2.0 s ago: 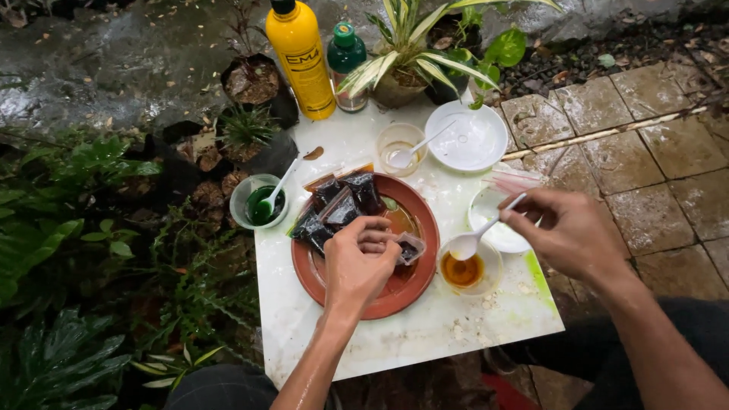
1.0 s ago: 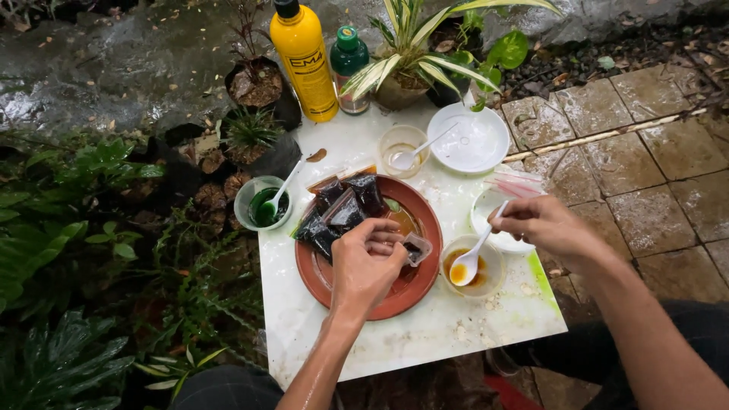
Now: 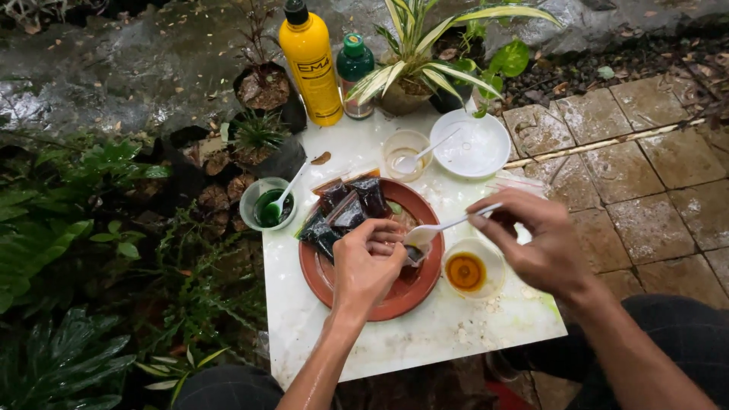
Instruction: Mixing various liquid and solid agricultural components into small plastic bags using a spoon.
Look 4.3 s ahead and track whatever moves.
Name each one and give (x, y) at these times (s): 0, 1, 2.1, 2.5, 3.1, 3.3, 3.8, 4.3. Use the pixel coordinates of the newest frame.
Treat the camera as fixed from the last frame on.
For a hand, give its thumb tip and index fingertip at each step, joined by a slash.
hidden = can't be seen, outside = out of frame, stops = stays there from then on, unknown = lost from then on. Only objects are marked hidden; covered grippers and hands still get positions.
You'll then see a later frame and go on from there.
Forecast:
white plastic spoon: (449, 224) (475, 246) (449, 230) (495, 234) (482, 251) (483, 250) (484, 241) (486, 242)
small clear zip bag of dark liquid: (415, 253) (417, 251) (418, 252) (414, 252) (416, 255) (415, 256) (420, 267) (427, 277)
left hand: (398, 246)/(403, 232) (401, 250)/(401, 230) (400, 245)/(403, 231) (397, 245)/(401, 232) (407, 250)/(407, 230) (406, 251)/(409, 229) (417, 265)/(438, 253) (430, 275)/(457, 266)
right hand: (473, 225)/(469, 216) (483, 231)/(481, 229) (469, 232)/(465, 224) (515, 225)/(507, 215) (481, 256)/(478, 249) (484, 257)/(478, 247) (489, 248)/(476, 238) (491, 251)/(483, 242)

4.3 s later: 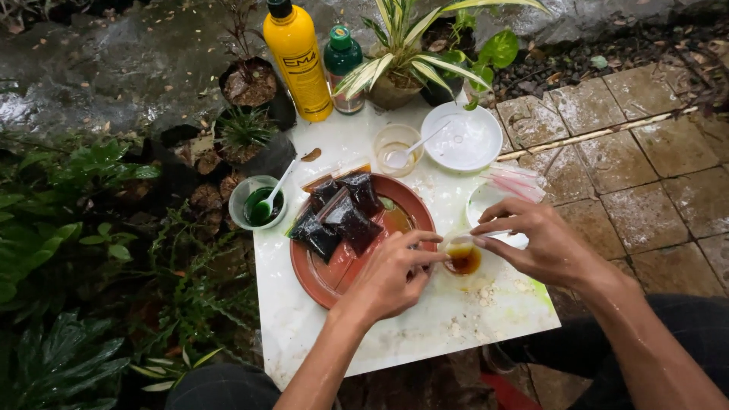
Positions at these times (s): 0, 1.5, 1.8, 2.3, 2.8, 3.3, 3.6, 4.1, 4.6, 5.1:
white plastic spoon: (478, 236) (496, 267) (487, 272) (488, 264) (483, 269) (458, 272) (454, 274) (500, 274) (494, 279) (482, 273)
small clear zip bag of dark liquid: (419, 272) (416, 266) (418, 266) (416, 264) (415, 261) (414, 259) (415, 257) (418, 263) stops
left hand: (422, 270)/(449, 261) (422, 267)/(444, 242) (424, 268)/(445, 243) (419, 267)/(446, 241) (417, 265)/(443, 239) (419, 262)/(443, 235) (415, 261)/(441, 232) (421, 268)/(447, 249) stops
right hand: (484, 245)/(476, 236) (513, 274)/(517, 269) (505, 283)/(512, 281) (516, 272)/(517, 270) (513, 278)/(513, 274) (480, 294)/(485, 285) (482, 299)/(484, 295) (520, 289)/(525, 284) (513, 289)/(516, 284) (504, 285)/(504, 285)

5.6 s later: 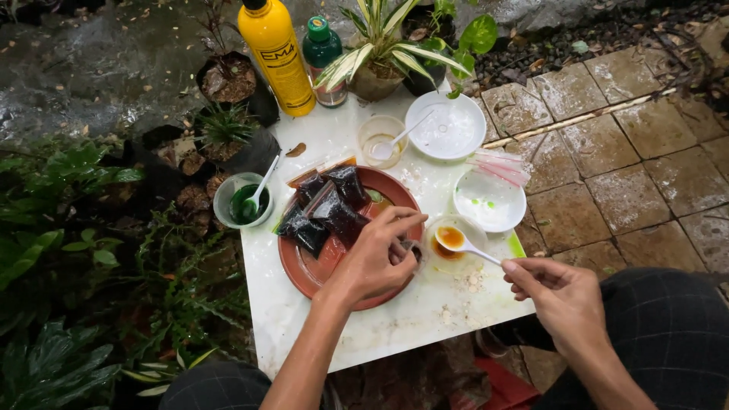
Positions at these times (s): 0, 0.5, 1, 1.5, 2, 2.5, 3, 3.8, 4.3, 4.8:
white plastic spoon: (477, 252) (466, 261) (436, 263) (491, 259) (486, 264) (465, 258) (473, 251) (459, 259) (437, 257) (487, 262)
left hand: (411, 251)/(429, 218) (406, 247)/(420, 216) (405, 245)/(417, 214) (413, 258)/(433, 239) (418, 265)/(439, 242) (417, 264)/(438, 235) (411, 257)/(422, 213) (405, 243)/(409, 198) (400, 242)/(408, 201) (415, 259)/(436, 238)
right hand: (504, 266)/(505, 263) (496, 272)/(496, 269) (473, 298)/(464, 286) (508, 273)/(510, 268) (502, 275)/(505, 269) (483, 274)/(487, 275) (498, 268)/(501, 264) (485, 273)/(487, 269) (471, 291)/(464, 284) (508, 277)/(511, 273)

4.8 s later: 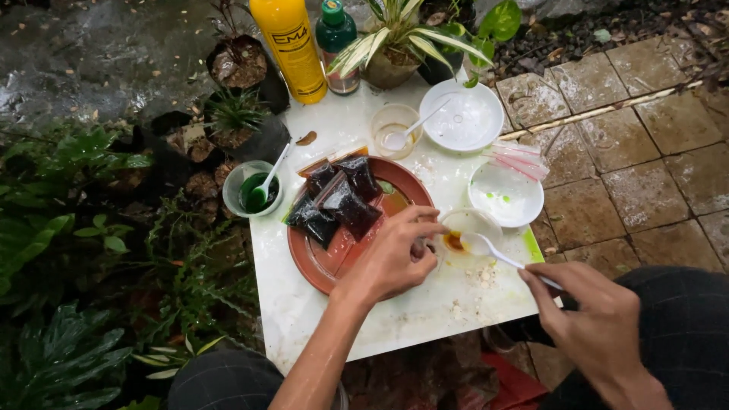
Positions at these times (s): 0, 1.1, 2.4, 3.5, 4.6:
white plastic spoon: (503, 259) (480, 254) (496, 254) (481, 252) (487, 231)
left hand: (429, 253)/(450, 232) (441, 252)/(450, 232) (430, 245)/(444, 240) (418, 235)/(431, 228) (436, 251)/(451, 231)
right hand: (525, 274)/(529, 270) (498, 270)/(503, 272) (527, 271)/(527, 267) (509, 284)/(512, 281) (522, 251)/(518, 239)

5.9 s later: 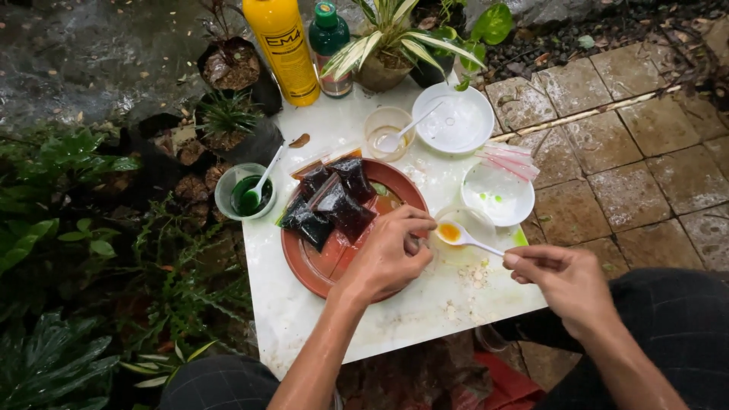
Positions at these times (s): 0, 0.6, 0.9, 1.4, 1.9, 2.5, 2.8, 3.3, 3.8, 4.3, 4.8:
white plastic spoon: (477, 244) (477, 264) (463, 261) (490, 243) (481, 252) (486, 240) (484, 263) (473, 262) (492, 247) (487, 243) (472, 238)
right hand: (506, 262)/(508, 253) (508, 282)/(508, 271) (501, 297)/(494, 287) (510, 259)/(510, 264) (505, 265)/(504, 263) (518, 261)/(519, 250) (520, 280)/(517, 275) (512, 298)/(502, 284) (515, 262)/(511, 255) (512, 251)/(507, 257) (499, 262)/(502, 249)

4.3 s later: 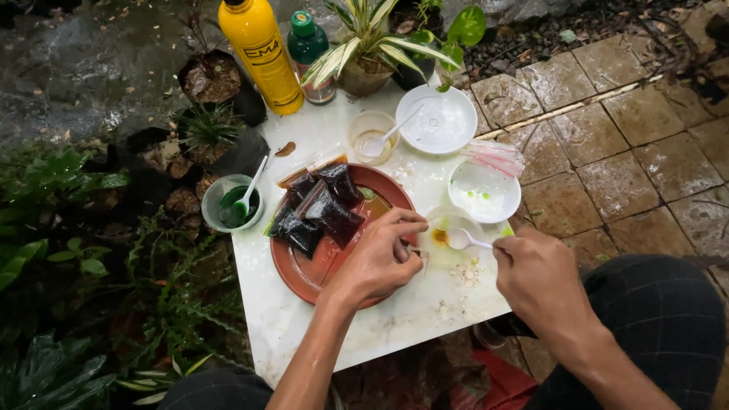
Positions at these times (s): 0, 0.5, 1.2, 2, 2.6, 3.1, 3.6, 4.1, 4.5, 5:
white plastic spoon: (476, 243) (461, 238) (450, 262) (470, 232) (459, 233) (474, 251) (457, 254) (468, 228) (461, 220) (466, 191)
small clear zip bag of dark liquid: (407, 249) (406, 247) (400, 243) (403, 245) (406, 244) (402, 242) (398, 243) (383, 244) (376, 237) (372, 243)
clear plastic cup of amber liquid: (451, 232) (450, 230) (448, 227) (449, 227) (449, 222) (449, 224) (450, 224) (450, 224) (450, 224) (452, 200)
left hand: (415, 256)/(432, 232) (414, 259)/(426, 225) (412, 253)/(422, 244) (409, 254)/(423, 219) (412, 254)/(424, 218) (412, 254)/(417, 259) (406, 252)/(408, 261) (373, 242)/(385, 200) (362, 245)/(367, 202) (360, 246)/(368, 203)
right hand: (500, 250)/(496, 256) (488, 261)/(491, 247) (483, 292)/(477, 279) (486, 236)/(486, 243) (485, 252)/(488, 239) (507, 265)/(506, 259) (493, 280)/(486, 274) (487, 238)/(484, 233) (473, 221)/(479, 205) (480, 190)/(485, 190)

